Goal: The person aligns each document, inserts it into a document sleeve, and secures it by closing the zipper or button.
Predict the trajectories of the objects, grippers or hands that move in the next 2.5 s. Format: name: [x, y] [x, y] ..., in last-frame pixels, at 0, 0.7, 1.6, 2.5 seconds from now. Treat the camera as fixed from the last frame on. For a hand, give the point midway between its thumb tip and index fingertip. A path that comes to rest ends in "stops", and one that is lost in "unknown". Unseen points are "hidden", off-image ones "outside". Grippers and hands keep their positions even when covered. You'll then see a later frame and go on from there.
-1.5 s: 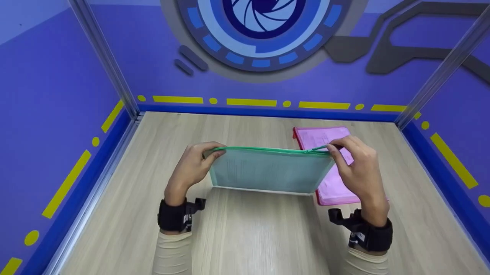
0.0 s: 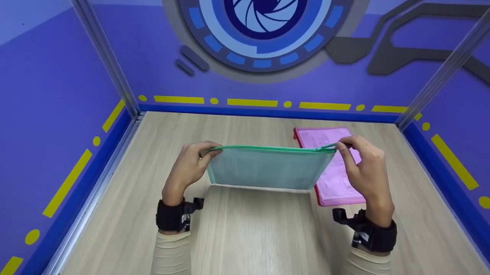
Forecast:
left hand: [225, 153] [221, 151] [223, 145] [237, 145]
right hand: [340, 148] [349, 145] [350, 137] [291, 165]

